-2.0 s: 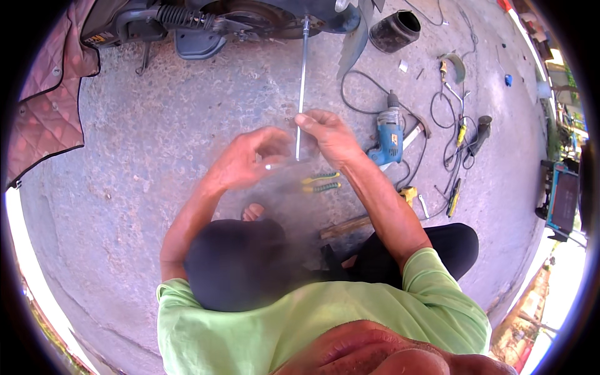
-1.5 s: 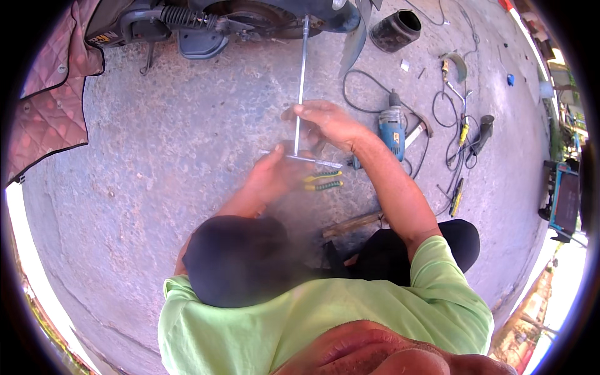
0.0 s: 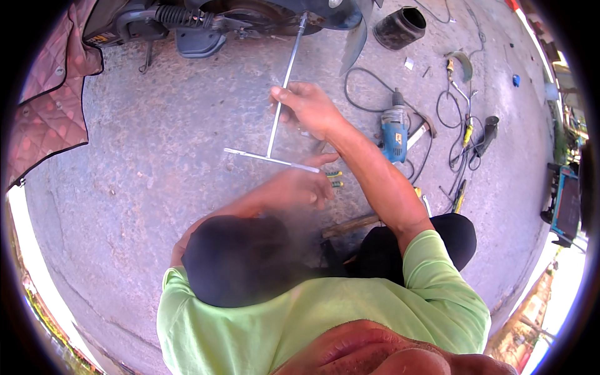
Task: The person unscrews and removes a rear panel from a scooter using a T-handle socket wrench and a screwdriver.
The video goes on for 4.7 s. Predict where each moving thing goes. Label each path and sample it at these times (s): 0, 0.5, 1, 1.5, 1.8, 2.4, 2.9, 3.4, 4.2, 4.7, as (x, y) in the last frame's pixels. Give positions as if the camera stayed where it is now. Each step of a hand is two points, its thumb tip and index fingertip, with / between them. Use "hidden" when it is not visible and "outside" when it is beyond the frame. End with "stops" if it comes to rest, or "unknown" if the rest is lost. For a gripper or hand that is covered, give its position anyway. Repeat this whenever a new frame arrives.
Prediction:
silver T-handle socket wrench: (282, 92) (282, 90) (287, 91) (289, 92) (289, 91) (286, 89) (326, 95) (312, 113) (318, 123) (319, 124)
left hand: (314, 199)/(329, 156) (284, 175)/(291, 149) (254, 165)/(268, 140) (246, 171)/(266, 134) (299, 197)/(315, 158) (229, 157)/(237, 140) (291, 42)/(281, 40) (295, 15)/(285, 17) (304, 9)/(315, 20) (310, 13)/(311, 21)
right hand: (272, 89)/(274, 103) (271, 84)/(271, 100) (275, 80)/(276, 96) (279, 79)/(281, 94) (281, 76)/(283, 92) (282, 72)/(283, 89) (319, 84)/(319, 102) (305, 108)/(306, 127) (308, 121)/(311, 137) (310, 123)/(311, 136)

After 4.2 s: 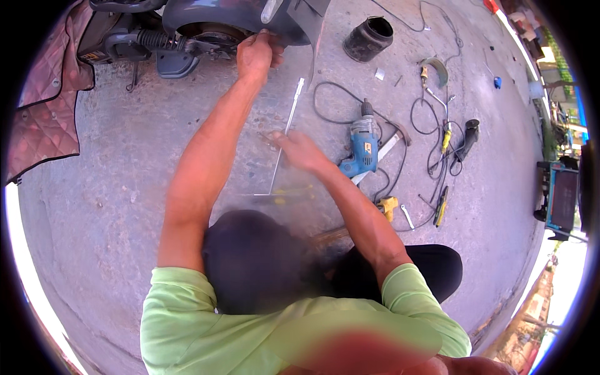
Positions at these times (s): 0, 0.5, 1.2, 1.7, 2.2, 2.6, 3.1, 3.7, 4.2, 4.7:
silver T-handle socket wrench: (284, 138) (285, 139) (282, 144) (284, 147) (284, 148) (283, 148) (285, 150) (297, 154) stops
small silver bolt: hidden hidden hidden hidden hidden hidden hidden (276, 92) (274, 111) (254, 138)
left hand: (267, 29)/(278, 39) (272, 32)/(275, 40) (268, 34)/(262, 42) (270, 33)/(259, 39) (268, 34)/(261, 41) (272, 33)/(265, 41) (268, 36)/(260, 41) (275, 91)/(287, 93) (267, 111)/(278, 107) (255, 143)/(251, 138)
right hand: (274, 135)/(279, 151) (275, 137)/(279, 150) (271, 144)/(281, 156) (274, 149)/(283, 158) (275, 152)/(284, 160) (274, 151)/(285, 159) (277, 152)/(286, 161) (290, 151)/(295, 156) (292, 126)/(296, 134) (302, 143)/(305, 142)

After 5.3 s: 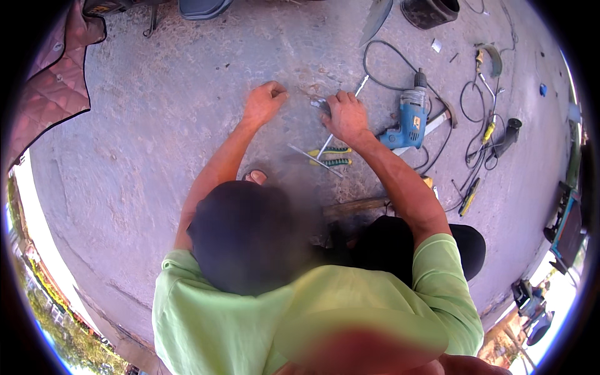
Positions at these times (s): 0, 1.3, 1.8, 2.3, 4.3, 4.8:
dark-handled screwdriver: (326, 109) (346, 37) (348, 32) (343, 22) (328, 16) (343, 10)
left hand: (285, 94)/(281, 91) outside outside outside outside outside
right hand: (327, 116)/(331, 104) (332, 43)/(340, 29) (329, 26)/(344, 7) (328, 17)/outside (321, 18)/outside (331, 12)/outside

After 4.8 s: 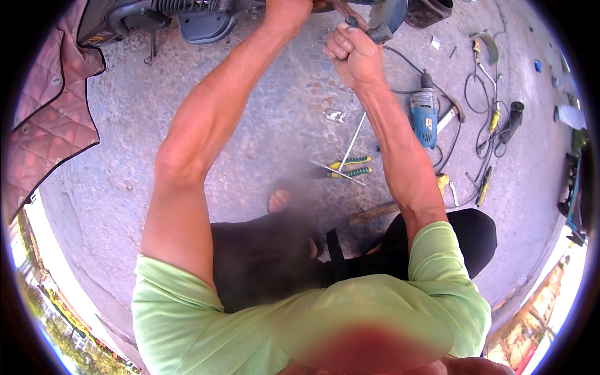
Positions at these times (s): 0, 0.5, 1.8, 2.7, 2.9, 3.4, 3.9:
dark-handled screwdriver: (354, 25) (351, 26) (350, 26) (337, 36) (353, 26) (352, 25) (345, 39)
right hand: (342, 27)/(336, 3) (332, 26)/(327, 4) (348, 28)/(329, 4) (320, 41)/outside (335, 29)/(331, 6) (355, 28)/(332, 4) (345, 45)/(344, 1)

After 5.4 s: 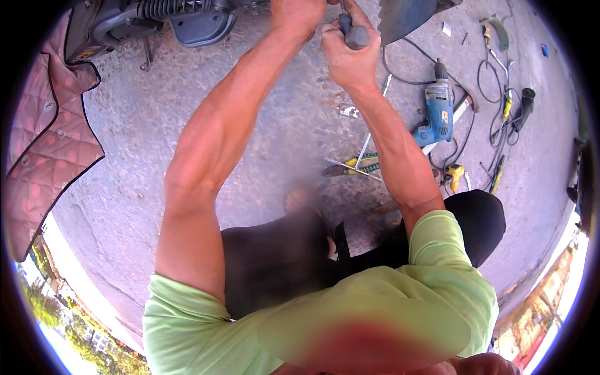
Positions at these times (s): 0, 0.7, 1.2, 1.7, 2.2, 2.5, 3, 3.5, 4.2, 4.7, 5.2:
dark-handled screwdriver: (350, 28) (360, 19) (335, 27) (356, 14) (353, 17) (350, 14) (351, 17) (353, 19) (352, 30) (299, 63) (313, 125)
right hand: (325, 25)/outside (365, 21)/outside (327, 30)/outside (356, 13)/outside (355, 17)/outside (354, 17)/(351, 20) (346, 24)/(330, 2) (333, 18)/outside (321, 25)/(319, 4) (295, 88)/(313, 46) (317, 134)/(319, 125)

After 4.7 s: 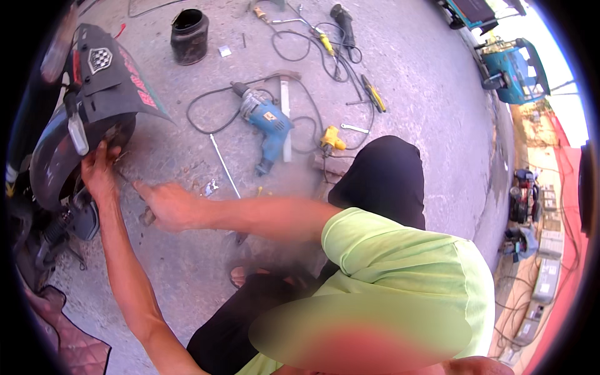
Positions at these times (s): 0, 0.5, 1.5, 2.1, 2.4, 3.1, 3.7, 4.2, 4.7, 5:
dark-handled screwdriver: (142, 202) (195, 224) (238, 223) stops
small metal screw: hidden hidden hidden hidden hidden (138, 232) (166, 176) (151, 161) hidden hidden
left hand: (102, 142)/(101, 139) (97, 151)/(96, 149) (109, 157)/(100, 154) (108, 156)/(102, 151) (108, 179)/(100, 170) (142, 233)/(140, 231) (165, 182)/(162, 175) (147, 168)/(147, 158) (92, 144)/(93, 142) (95, 136)/(96, 136)
right hand: (157, 216)/(142, 180) (205, 226)/(203, 218) (261, 178)/(245, 170) (256, 189)/(240, 182) (259, 190)/(242, 185) (255, 200)/(241, 193) (169, 171)/(174, 172) (153, 160)/(156, 163) (182, 164)/(181, 168) (211, 171)/(208, 173)

